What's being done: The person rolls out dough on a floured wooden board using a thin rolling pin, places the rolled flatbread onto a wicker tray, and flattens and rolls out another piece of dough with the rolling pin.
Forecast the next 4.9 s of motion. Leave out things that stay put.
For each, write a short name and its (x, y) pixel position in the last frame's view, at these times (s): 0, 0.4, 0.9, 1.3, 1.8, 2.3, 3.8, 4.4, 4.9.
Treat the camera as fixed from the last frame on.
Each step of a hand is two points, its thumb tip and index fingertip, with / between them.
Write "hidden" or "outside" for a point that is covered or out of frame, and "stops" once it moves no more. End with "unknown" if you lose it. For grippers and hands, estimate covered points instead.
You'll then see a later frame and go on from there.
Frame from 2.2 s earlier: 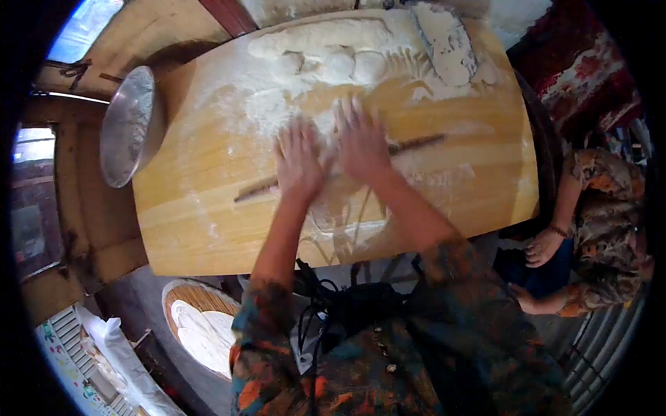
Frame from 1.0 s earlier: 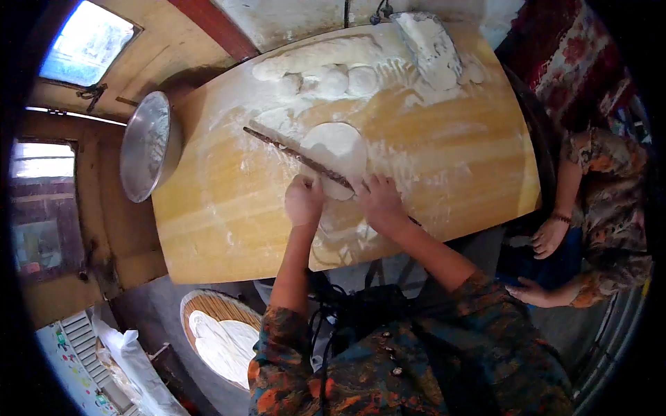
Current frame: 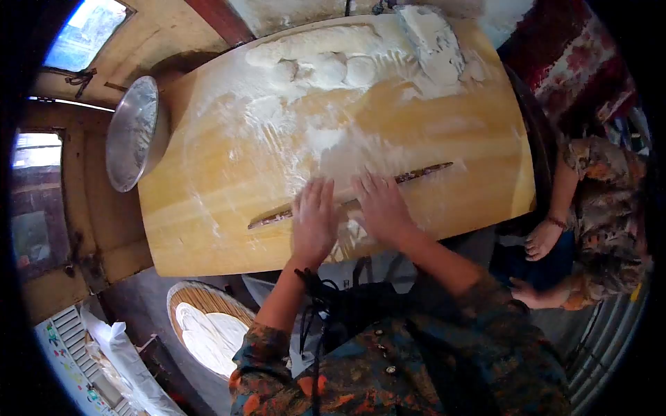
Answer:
thin dark wooden rolling pin: (351, 196) (340, 172) (323, 118) (342, 194) (329, 166) (341, 163) (325, 109) (347, 207) (341, 216)
flat round dough sheet: (349, 175) (337, 169) (325, 111) (331, 142) (329, 138) (334, 139) (324, 106) (336, 154) (330, 155)
left hand: (339, 209)/(329, 180) (338, 180)/(320, 148) (301, 126)/(292, 107) (293, 205)/(293, 183) (313, 165)/(307, 164) (319, 171)/(327, 155) (299, 122)/(296, 105) (296, 208)/(299, 193) (305, 195)/(305, 182)
right hand: (358, 215)/(355, 187) (340, 169)/(333, 140) (349, 116)/(348, 93) (385, 195)/(373, 180) (351, 184)/(350, 158) (350, 174)/(342, 156) (356, 115)/(355, 94) (375, 201)/(368, 189) (337, 148)/(340, 145)

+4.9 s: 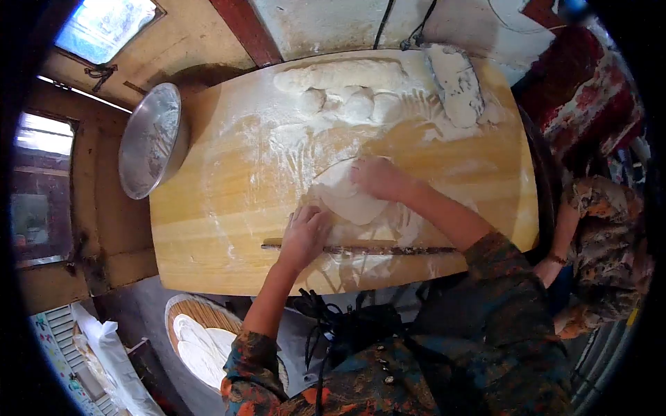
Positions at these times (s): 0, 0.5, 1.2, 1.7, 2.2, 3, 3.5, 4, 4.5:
thin dark wooden rolling pin: (361, 250) (361, 250) (368, 250) (345, 193) (350, 191) (387, 257) (382, 223) (373, 191) (373, 190)
flat round dough sheet: (352, 190) (355, 175) (357, 176) (357, 176) (359, 174) (388, 231) (384, 216) (367, 190) (376, 171)
left hand: (327, 228)/(328, 215) (334, 222)/(334, 205) (287, 194)/(281, 176) (324, 211)/(312, 212) (344, 192)/(343, 185) (372, 269)/(386, 255) (377, 241)/(372, 208) (354, 169)/(342, 140) (328, 209)/(336, 186)
right hand: (360, 183)/(362, 181) (372, 181)/(366, 166) (369, 250)/(363, 229) (347, 201)/(349, 190) (370, 206)/(369, 188) (402, 275)/(399, 253) (385, 234)/(390, 203) (383, 168)/(381, 148) (415, 200)/(414, 178)

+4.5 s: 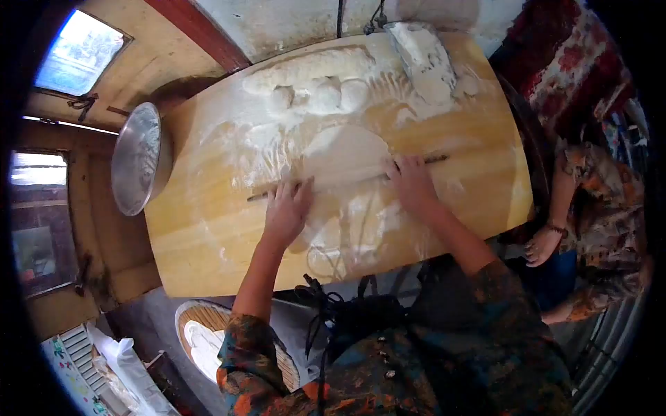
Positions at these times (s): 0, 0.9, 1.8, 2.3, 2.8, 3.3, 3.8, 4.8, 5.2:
thin dark wooden rolling pin: (348, 178) (345, 184) (326, 262) (305, 228) (298, 200) (273, 141) (297, 210) (279, 176) (294, 172)
flat round dough sheet: (347, 158) (360, 171) (325, 238) (307, 221) (296, 197) (277, 131) (289, 157) (292, 150) (292, 151)
left hand: (306, 202)/(310, 178) (339, 187)/(340, 175) (313, 271)/(318, 255) (308, 246)/(296, 219) (273, 222)/(252, 194) (242, 172)/(230, 154) (254, 229)/(236, 217) (280, 189)/(281, 169) (277, 182)/(277, 169)
right hand: (393, 183)/(388, 161) (361, 209)/(366, 188) (345, 271)/(335, 246) (319, 232)/(311, 201) (346, 204)/(340, 176) (339, 127)/(335, 108) (358, 213)/(354, 205) (340, 196)/(329, 179) (312, 178)/(309, 169)

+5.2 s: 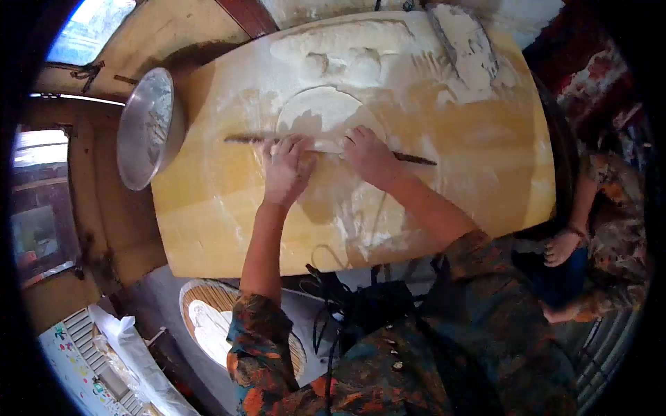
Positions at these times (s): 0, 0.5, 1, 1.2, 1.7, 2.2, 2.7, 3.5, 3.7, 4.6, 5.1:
thin dark wooden rolling pin: (329, 146) (363, 251) (344, 193) (350, 202) (325, 112) (346, 198) (353, 254) (332, 219) (329, 217) (379, 226) (372, 172)
flat round dough sheet: (327, 123) (364, 224) (343, 192) (351, 197) (331, 111) (347, 173) (350, 197) (354, 189) (356, 188) (381, 209) (375, 169)
left hand: (308, 155)/(309, 141) (342, 263)/(347, 249) (334, 187)/(314, 158) (344, 211)/(332, 178) (282, 134)/(268, 112) (299, 220)/(291, 203) (296, 264)/(286, 249) (331, 217)/(331, 201) (324, 230)/(328, 209) (353, 236)/(363, 218) (362, 178)/(343, 148)
right hand: (347, 154)/(344, 143) (389, 262)/(381, 240) (356, 185)/(357, 149) (372, 208)/(364, 181) (387, 110)/(394, 93) (406, 199)/(406, 178) (413, 257)/(406, 244) (366, 256)/(358, 238) (363, 254)/(356, 238) (402, 239)/(405, 210) (395, 173)/(397, 139)

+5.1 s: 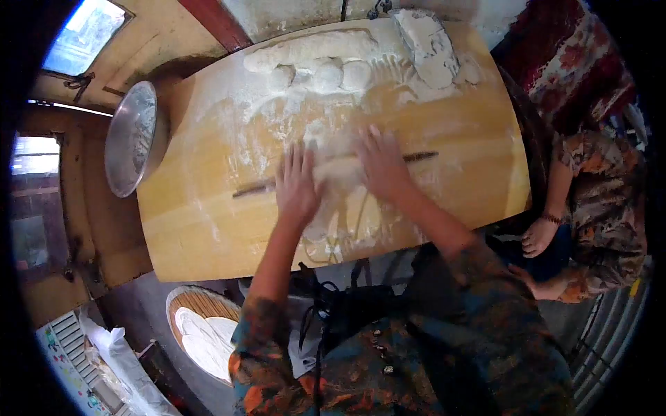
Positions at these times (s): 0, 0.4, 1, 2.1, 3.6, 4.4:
thin dark wooden rolling pin: (335, 172) (322, 134) (325, 163) (317, 163) (305, 171) (352, 233)
flat round dough sheet: (337, 168) (322, 132) (323, 133) (328, 140) (315, 149) (349, 199)
left hand: (325, 178)/(307, 151) (278, 126)/(265, 104) (269, 189)/(260, 169) (307, 170)/(285, 143) (228, 182)/(219, 161) (316, 249)/(325, 235)
right hand: (358, 171)/(358, 139) (365, 117)/(367, 95) (401, 161)/(394, 140) (345, 193)/(349, 159) (283, 202)/(272, 182) (375, 239)/(368, 229)

